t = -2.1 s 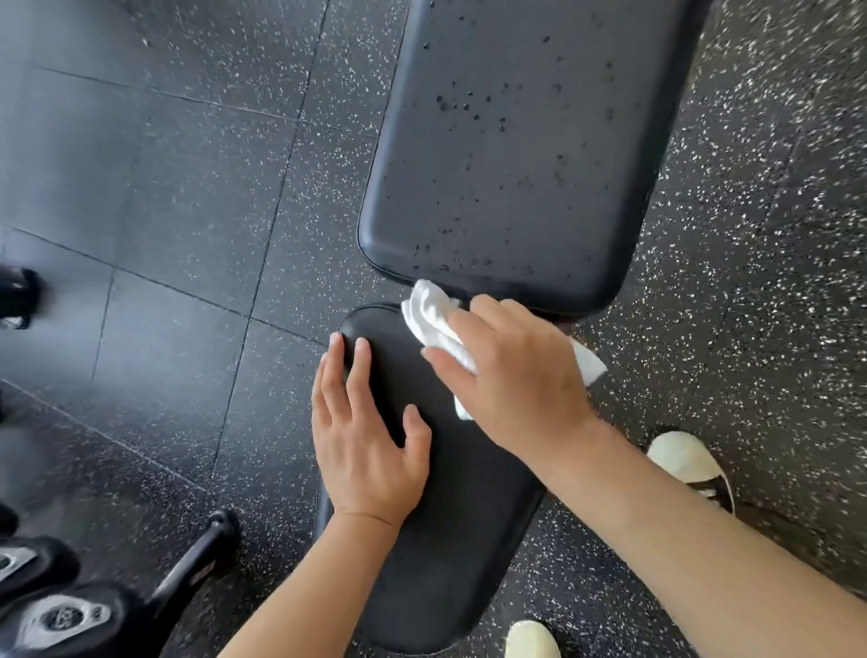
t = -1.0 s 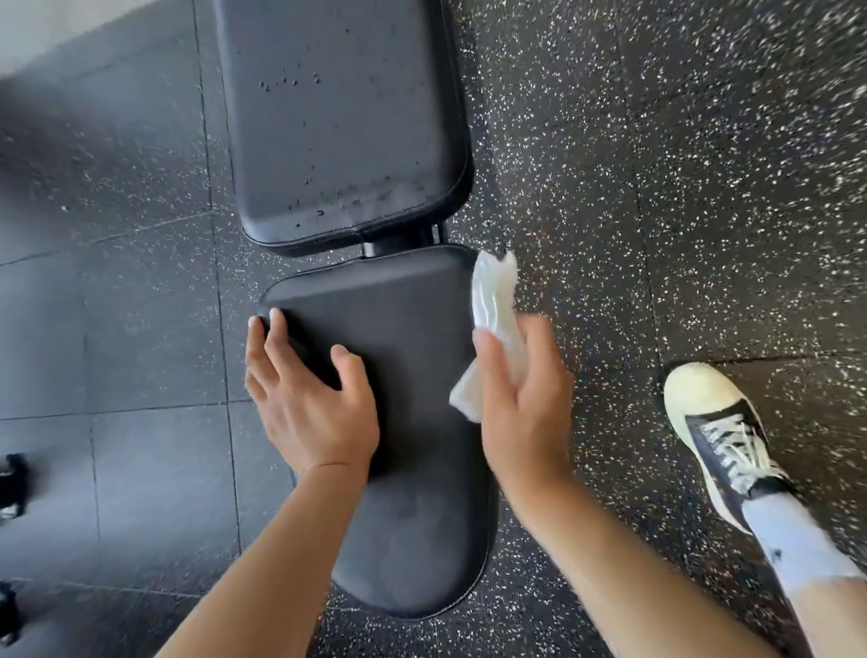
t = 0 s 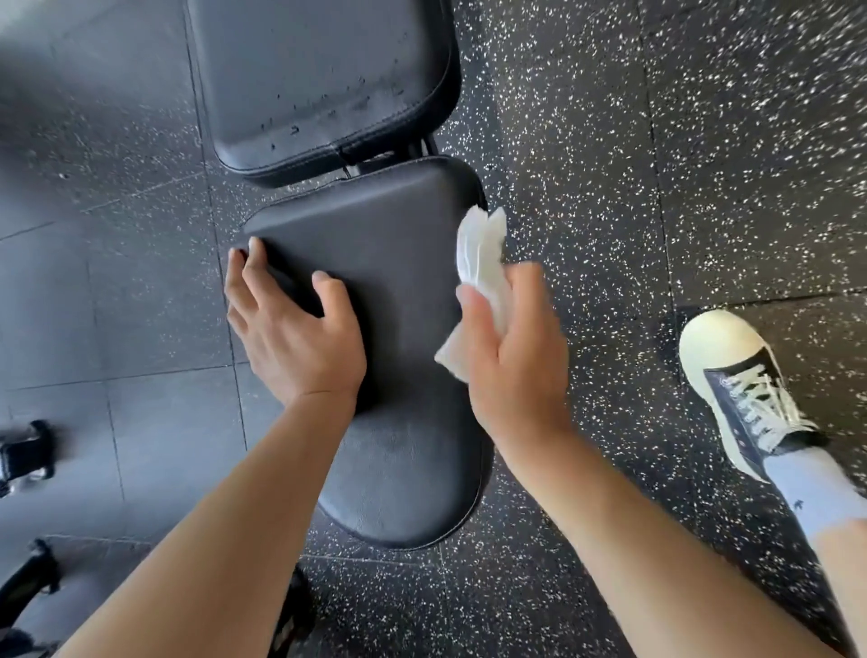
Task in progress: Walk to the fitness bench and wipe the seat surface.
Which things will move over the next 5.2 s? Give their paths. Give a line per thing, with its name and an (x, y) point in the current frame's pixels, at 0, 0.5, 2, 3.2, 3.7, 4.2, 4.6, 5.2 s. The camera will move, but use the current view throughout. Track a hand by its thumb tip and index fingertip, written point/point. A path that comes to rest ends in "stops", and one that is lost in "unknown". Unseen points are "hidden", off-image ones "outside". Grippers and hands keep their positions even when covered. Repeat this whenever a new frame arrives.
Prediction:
white cleaning cloth: (480, 278) (386, 304) (356, 456) (452, 285) (366, 61) (230, 167) (180, 187) (373, 25)
left hand: (314, 276)/(258, 245) (317, 282)/(256, 248) (286, 482)/(287, 433) (342, 362)/(285, 343) (282, 212)/(243, 202) (285, 214)/(264, 229) (276, 202)/(276, 231) (260, 217)/(279, 229)
right hand: (470, 293)/(492, 308) (393, 309)/(400, 285) (356, 439)/(349, 429) (458, 287)/(443, 266) (376, 64)/(342, 28) (224, 169)/(218, 159) (175, 188)/(182, 178) (383, 19)/(345, 20)

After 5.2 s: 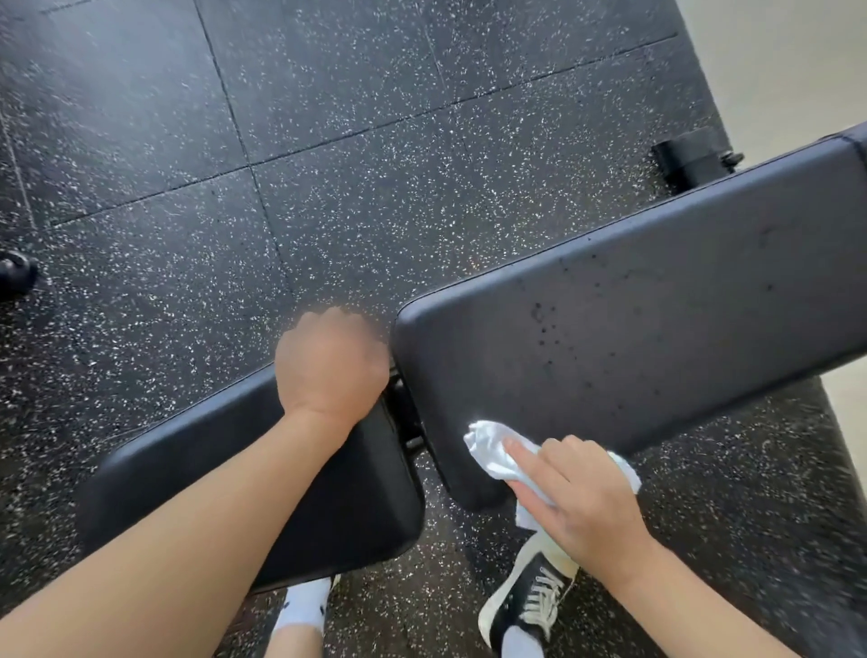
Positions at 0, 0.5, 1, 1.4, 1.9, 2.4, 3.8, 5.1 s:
white cleaning cloth: (508, 459) (453, 302) (508, 363) (518, 419) (465, 323) (562, 259) (527, 241) (524, 428)
left hand: (363, 340)/(358, 354) (365, 340)/(359, 350) (386, 343)/(400, 303) (436, 321)/(428, 285) (436, 324)/(430, 287) stops
right hand: (513, 465)/(513, 430) (456, 300)/(467, 277) (497, 360)/(528, 362) (508, 410)/(532, 400) (460, 312)/(480, 304) (550, 252)/(570, 266) (521, 240)/(546, 238) (533, 428)/(534, 415)

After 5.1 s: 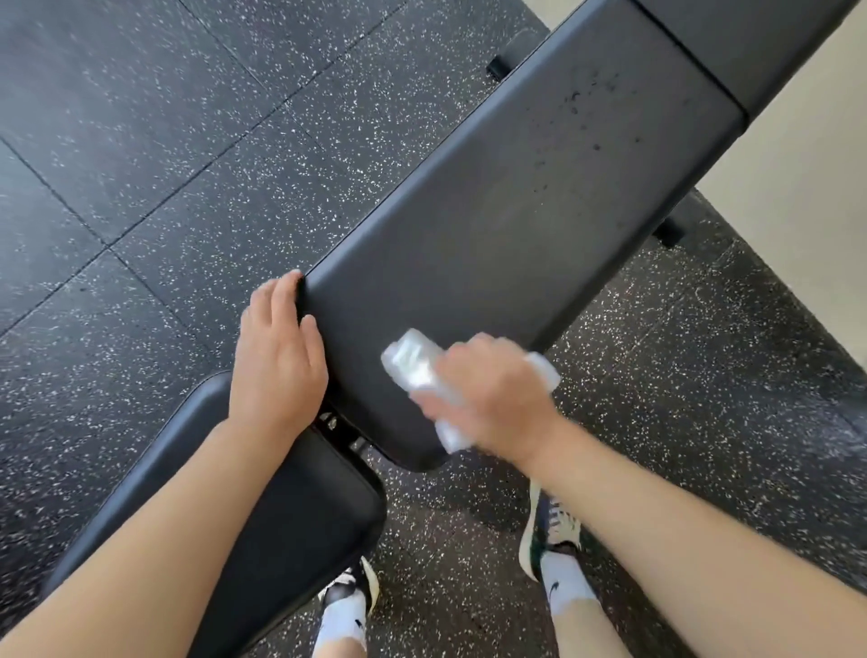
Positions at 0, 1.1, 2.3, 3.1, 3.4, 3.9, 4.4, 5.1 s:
white cleaning cloth: (427, 373) (466, 335) (496, 280) (568, 132) (472, 222) (533, 120) (574, 94) (444, 150)
left hand: (303, 319)/(291, 278) (422, 229)/(395, 188) (417, 231)/(389, 191) stops
right hand: (438, 369)/(428, 356) (458, 334)/(471, 327) (492, 280)/(522, 280) (562, 126)/(566, 117) (469, 210)/(477, 206) (529, 123)/(548, 116) (570, 83)/(588, 93) (438, 149)/(456, 142)

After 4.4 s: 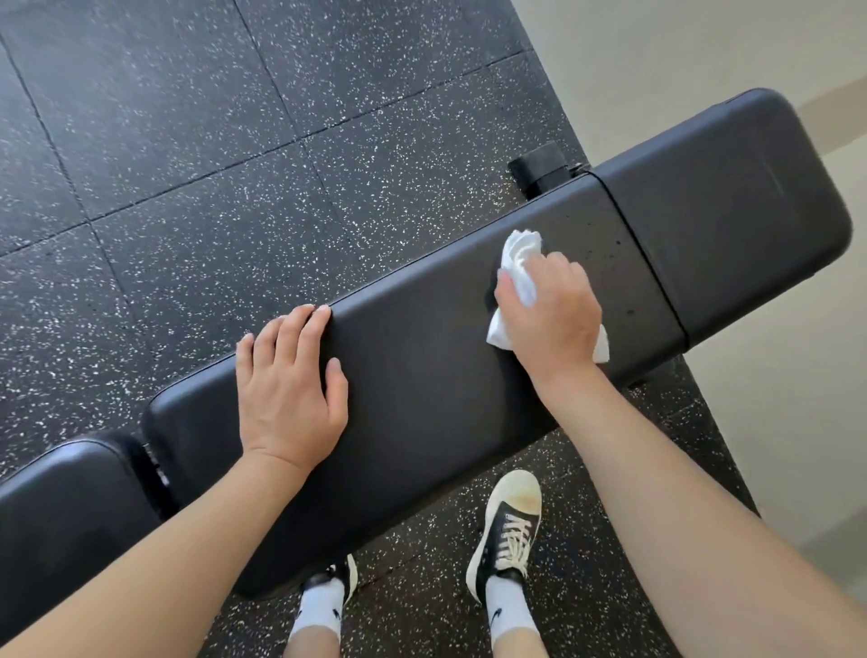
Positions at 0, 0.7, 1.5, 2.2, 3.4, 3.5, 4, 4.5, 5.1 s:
white cleaning cloth: (519, 278) (375, 294) (407, 435) (483, 352) (468, 271) (471, 271) (497, 342) (603, 366) (593, 358)
left hand: (329, 359)/(315, 309) (329, 362)/(313, 312) (329, 361)/(313, 309) (328, 361)/(313, 309) (330, 361)/(314, 311) (330, 360)/(317, 309) (349, 371)/(381, 314) (490, 290)/(488, 242) (484, 293)/(486, 238)
right hand: (515, 269)/(533, 280) (368, 293)/(390, 288) (401, 439)/(431, 428) (473, 345)/(496, 343) (452, 268)/(479, 284) (463, 267)/(487, 286) (500, 339)/(516, 344) (595, 359)/(610, 364) (600, 347)/(601, 362)

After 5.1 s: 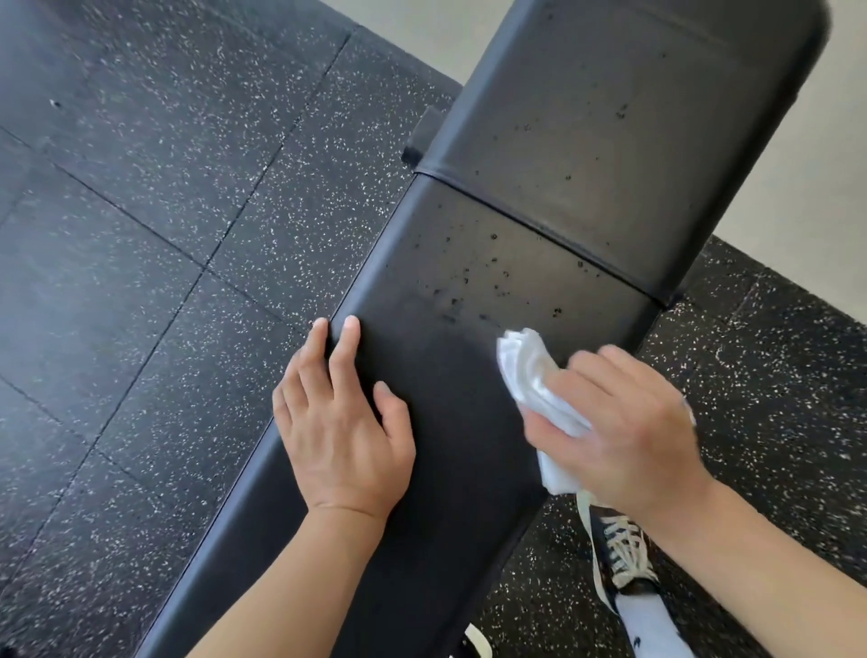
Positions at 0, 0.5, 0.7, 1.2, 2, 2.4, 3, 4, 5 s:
white cleaning cloth: (542, 393) (366, 283) (499, 356) (370, 237) (356, 204) (539, 376) (472, 269) (578, 366) (519, 390)
right hand: (541, 377)/(556, 391) (355, 280)/(380, 280) (493, 341)/(513, 348) (359, 235)/(388, 236) (350, 208)/(373, 207) (537, 356)/(542, 356) (467, 256)/(475, 244) (572, 346)/(590, 361) (515, 382)/(534, 384)

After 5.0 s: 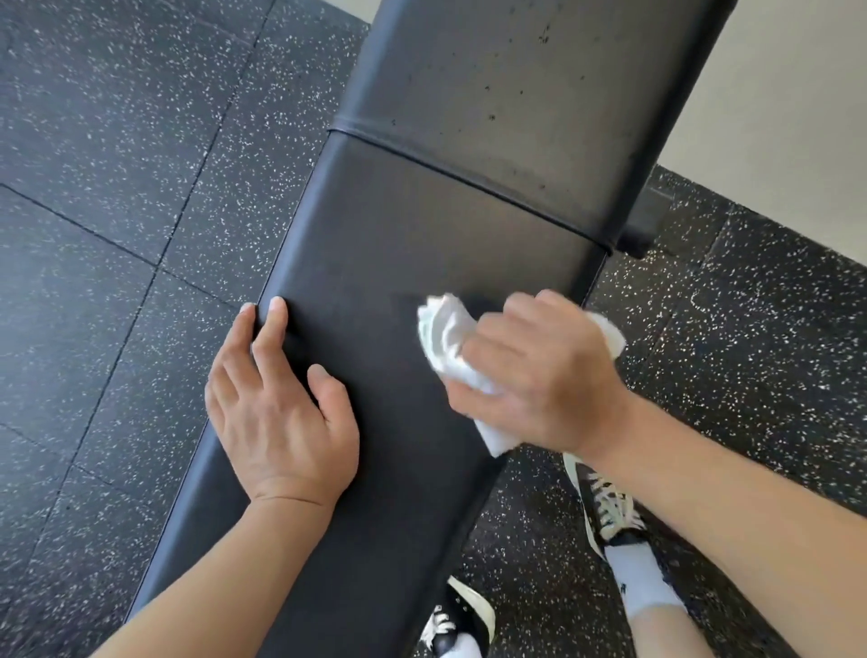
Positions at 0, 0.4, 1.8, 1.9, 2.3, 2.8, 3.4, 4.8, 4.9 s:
white cleaning cloth: (458, 355) (398, 344) (174, 422) (182, 395) (249, 299) (240, 312) (177, 540) (171, 510) (122, 609)
left hand: (312, 372)/(268, 307) (311, 374)/(266, 311) (176, 460)/(200, 496) (173, 460)/(199, 490) (183, 455)/(200, 489) (152, 519)/(180, 548) (137, 553)/(186, 557) outside outside
right hand: (452, 347)/(474, 347) (409, 335)/(420, 325) (182, 426)/(175, 418) (196, 401)/(182, 390) (223, 303)/(256, 285) (227, 314)/(255, 298) (172, 531)/(194, 521) (130, 504)/(170, 491) (93, 606)/(124, 591)

